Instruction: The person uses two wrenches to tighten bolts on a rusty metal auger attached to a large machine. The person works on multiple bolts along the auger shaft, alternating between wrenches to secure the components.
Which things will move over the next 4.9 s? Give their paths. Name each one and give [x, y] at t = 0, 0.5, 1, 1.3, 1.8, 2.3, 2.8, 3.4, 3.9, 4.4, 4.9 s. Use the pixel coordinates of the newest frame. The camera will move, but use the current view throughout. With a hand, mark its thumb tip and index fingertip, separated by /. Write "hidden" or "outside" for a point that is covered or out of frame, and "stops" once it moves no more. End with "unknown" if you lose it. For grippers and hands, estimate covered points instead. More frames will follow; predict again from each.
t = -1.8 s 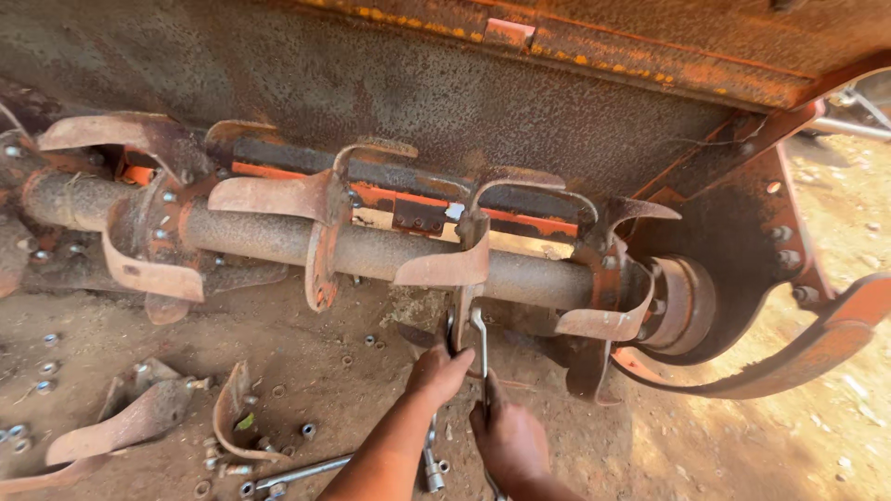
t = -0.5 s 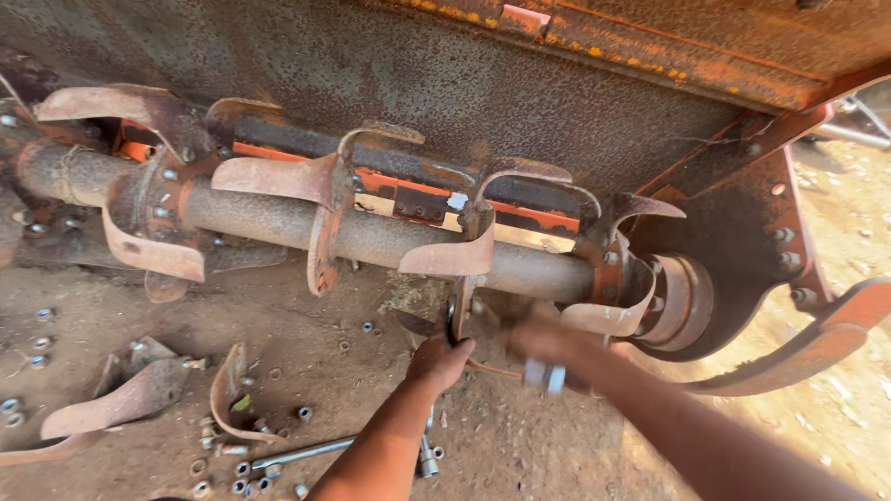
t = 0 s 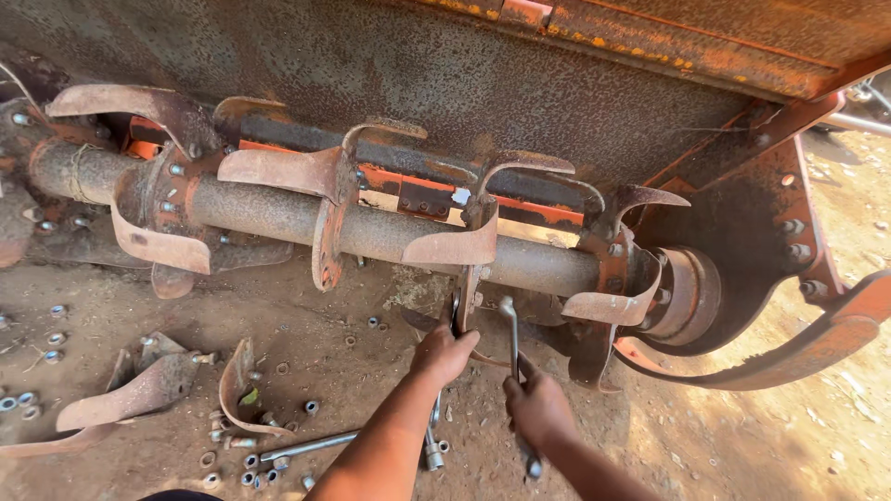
long offset ring wrench: [517, 383] [538, 296] [508, 362] [492, 387] [529, 374] [544, 295] [542, 286] [492, 384] [485, 395] [497, 396] [534, 342]
left hand: [475, 337]/[444, 299] [474, 331]/[445, 296] [471, 334]/[445, 295] [475, 334]/[450, 298] [474, 334]/[444, 301] [477, 334]/[449, 300] [477, 332]/[461, 321] [476, 336]/[451, 336] [466, 338]/[444, 315] [470, 347]/[442, 305] [472, 344]/[444, 306]
right hand: [507, 382]/[513, 360] [524, 300]/[521, 310] [494, 361]/[496, 370] [485, 391]/[492, 364] [517, 371]/[514, 360] [522, 297]/[522, 307] [524, 292]/[521, 303] [477, 393]/[490, 359] [475, 331]/[486, 311] [481, 327]/[489, 309] [502, 316]/[488, 315]

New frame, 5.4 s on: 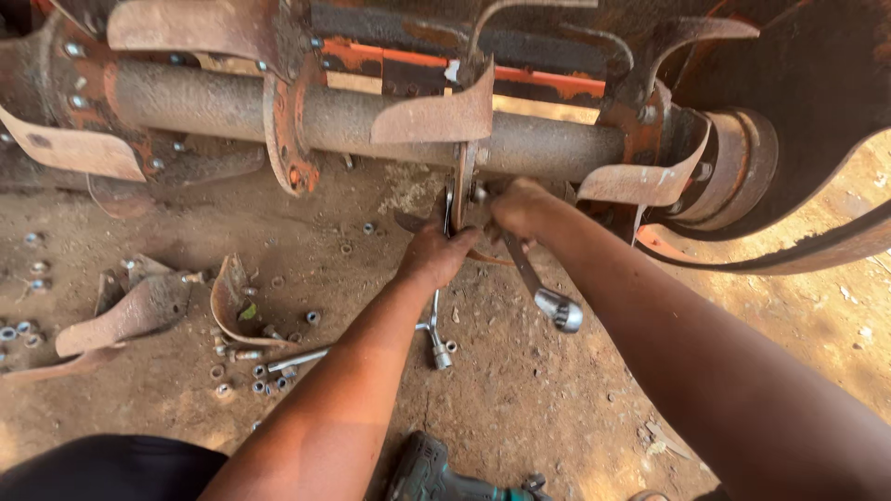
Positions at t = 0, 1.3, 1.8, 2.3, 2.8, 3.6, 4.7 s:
long offset ring wrench: [518, 255] [514, 282] [518, 282] [540, 257] [537, 238] [534, 263] [545, 247]
right hand: [478, 206]/[483, 196] [491, 225]/[500, 205] [488, 217]/[498, 193] [502, 208]/[503, 222] [490, 202]/[490, 221] [480, 211]/[497, 212] [493, 209]/[500, 214]

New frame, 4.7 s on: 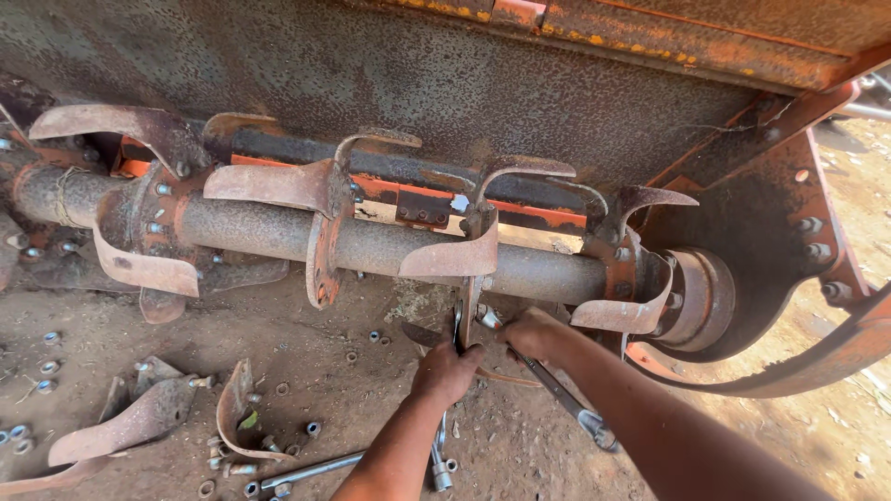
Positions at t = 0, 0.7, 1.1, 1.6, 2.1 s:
long offset ring wrench: [543, 373] [533, 377] [551, 381] [533, 379] [513, 392]
right hand: [495, 335]/[501, 339] [498, 330]/[505, 329] [505, 339]/[513, 348] [488, 344]/[508, 349] [495, 412]/[528, 358]

